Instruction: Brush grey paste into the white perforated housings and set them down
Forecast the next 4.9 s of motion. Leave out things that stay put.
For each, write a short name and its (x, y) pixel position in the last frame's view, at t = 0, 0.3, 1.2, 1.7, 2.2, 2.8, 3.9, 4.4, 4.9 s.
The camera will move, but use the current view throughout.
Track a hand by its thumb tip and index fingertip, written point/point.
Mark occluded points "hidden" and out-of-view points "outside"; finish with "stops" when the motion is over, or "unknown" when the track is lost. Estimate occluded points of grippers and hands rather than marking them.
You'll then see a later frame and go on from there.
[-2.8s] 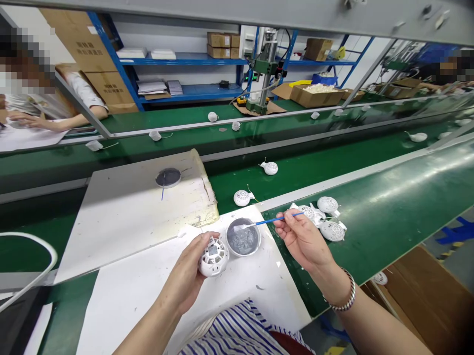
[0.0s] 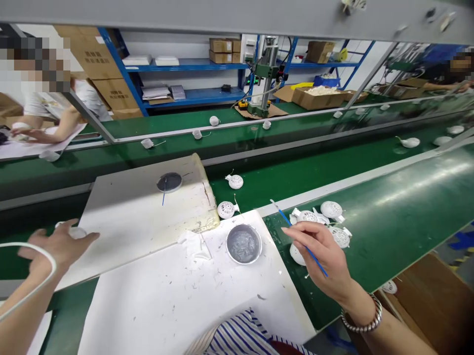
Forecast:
blue paste brush: (299, 238) (289, 234) (261, 238) (275, 235) (271, 225) (265, 243) (289, 241) (259, 239) (263, 236)
white perforated housing: (73, 233) (59, 231) (59, 231) hidden hidden hidden hidden hidden hidden
white perforated housing: (227, 209) (227, 209) (206, 231) (211, 256) (217, 268) (217, 269) hidden hidden hidden
white perforated housing: (236, 181) (236, 181) (236, 181) (236, 181) (236, 181) (236, 181) (236, 181) (221, 175) (215, 177)
left hand: (104, 216)/(85, 213) (209, 218)/(219, 213) (211, 239)/(204, 219) (214, 243)/(212, 240) (215, 241)/(219, 241) (212, 242)/(220, 248) (113, 210)/(90, 206) (225, 187)/(224, 180) (218, 185)/(209, 173)
right hand: (300, 244)/(286, 231) (287, 236)/(282, 233) (264, 236)/(265, 238) (282, 229)/(284, 231) (287, 218)/(289, 222) (273, 235)/(277, 238) (288, 240)/(287, 242) (257, 239)/(255, 241) (266, 233)/(267, 236)

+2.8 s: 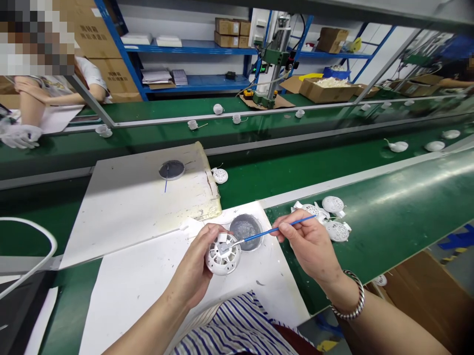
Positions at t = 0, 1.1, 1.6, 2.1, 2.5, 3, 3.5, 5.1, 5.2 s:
blue paste brush: (271, 231) (293, 231) (262, 229) (267, 226) (275, 231) (279, 224) (281, 206) hidden (287, 245)
white perforated housing: (220, 176) (220, 176) (224, 166) (216, 168) (215, 217) (207, 248) (221, 248) (225, 256) (229, 261)
left hand: (218, 228)/(226, 234) (115, 193)/(92, 189) (228, 177)/(226, 170) (223, 174)/(214, 161) (220, 225)/(211, 206) (209, 235)/(206, 230) (219, 225)/(221, 226) (229, 258)/(225, 235) (234, 266)/(232, 240)
right hand: (280, 223)/(283, 227) (292, 230)/(292, 232) (261, 228)/(258, 230) (269, 223)/(270, 226) (279, 229)/(280, 231) (288, 220)/(289, 223) (297, 201)/(298, 205) unknown

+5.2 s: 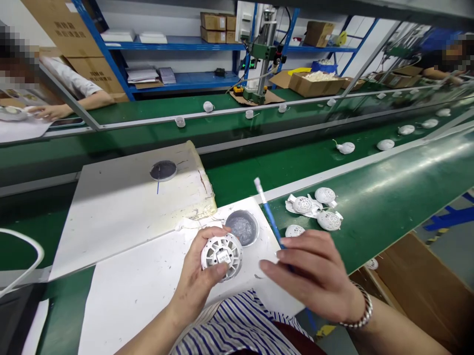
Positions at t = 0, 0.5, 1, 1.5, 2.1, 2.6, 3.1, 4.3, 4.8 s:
blue paste brush: (278, 237) (255, 247) (418, 259) (449, 259) (264, 223) (248, 228) (267, 219) (261, 232) (284, 258)
white perforated housing: (221, 256) hidden hidden hidden (14, 198) (14, 198) (14, 198) (14, 198) hidden
white perforated housing: (295, 234) (295, 234) (295, 234) (305, 224) (195, 248) (186, 246) (191, 247) (215, 259) (216, 259)
right hand: (275, 265)/(266, 268) (264, 272)/(248, 263) (405, 268)/(418, 259) (439, 271)/(455, 263) (268, 224)/(264, 222) (251, 227)/(247, 229) (272, 215)/(274, 215) (274, 224)/(275, 222) (298, 263)/(290, 268)

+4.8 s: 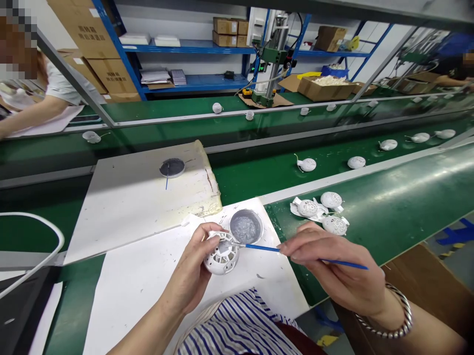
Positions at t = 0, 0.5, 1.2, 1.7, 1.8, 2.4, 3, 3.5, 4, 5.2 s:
blue paste brush: (290, 252) (282, 248) (271, 242) (299, 228) (340, 226) outside (306, 224) (258, 222) (271, 218) (261, 217)
white perforated housing: (221, 252) (222, 269) (239, 261) (169, 217) hidden hidden hidden hidden hidden hidden
white perforated housing: (308, 208) (308, 208) (308, 208) (308, 208) (308, 208) (314, 199) (227, 168) (188, 219) (202, 223) (217, 243)
left hand: (220, 233)/(223, 232) (215, 230)/(231, 242) (242, 257)/(237, 236) (193, 229)/(182, 211) unknown

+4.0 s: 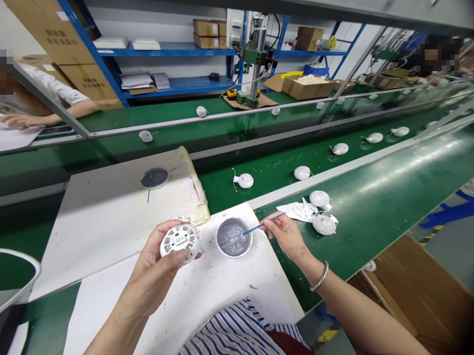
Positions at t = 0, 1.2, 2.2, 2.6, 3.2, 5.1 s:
blue paste brush: (258, 227) (242, 232) (289, 227) (282, 225) (246, 232) (251, 235)
white perforated housing: (180, 245) (192, 270) (169, 258) (13, 252) hidden hidden
white perforated housing: (245, 180) (245, 180) (245, 180) (245, 180) (210, 178) (196, 262)
left hand: (189, 246)/(182, 224) (190, 239)/(200, 240) (175, 254)/(171, 238) (127, 205)/(118, 203) (217, 185)/(209, 172) (203, 249)/(209, 239)
right hand: (265, 219)/(267, 221) (257, 221)/(260, 223) (300, 224)/(300, 224) (284, 227)/(283, 225) (247, 231)/(245, 232) (261, 228)/(263, 229)

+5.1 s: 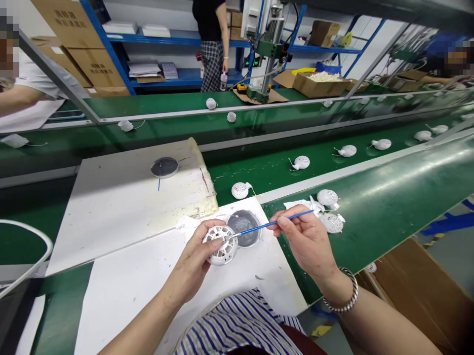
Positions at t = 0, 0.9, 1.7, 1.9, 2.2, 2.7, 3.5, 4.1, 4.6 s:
blue paste brush: (268, 225) (277, 225) (261, 222) (269, 225) (280, 222) (281, 222) (369, 240) (282, 249) (267, 243)
white perforated housing: (221, 245) (54, 210) hidden hidden hidden hidden hidden hidden hidden
white perforated housing: (240, 190) (240, 190) (230, 183) (228, 205) (223, 226) (239, 247) (237, 264) (259, 250) (240, 243)
left hand: (221, 235)/(225, 226) (177, 200)/(179, 191) (229, 202)/(221, 181) (224, 214)/(216, 200) (204, 205)/(213, 211) (227, 215)/(236, 226) (223, 220)/(247, 246) (252, 248)/(252, 229) (241, 245)/(237, 230)
right hand: (279, 218)/(280, 220) (279, 226)/(277, 226) (265, 218)/(265, 221) (275, 220)/(277, 221) (290, 218)/(289, 219) (296, 215)/(298, 216) (369, 254)/(371, 252) (274, 257)/(260, 250) (267, 260)/(248, 249)

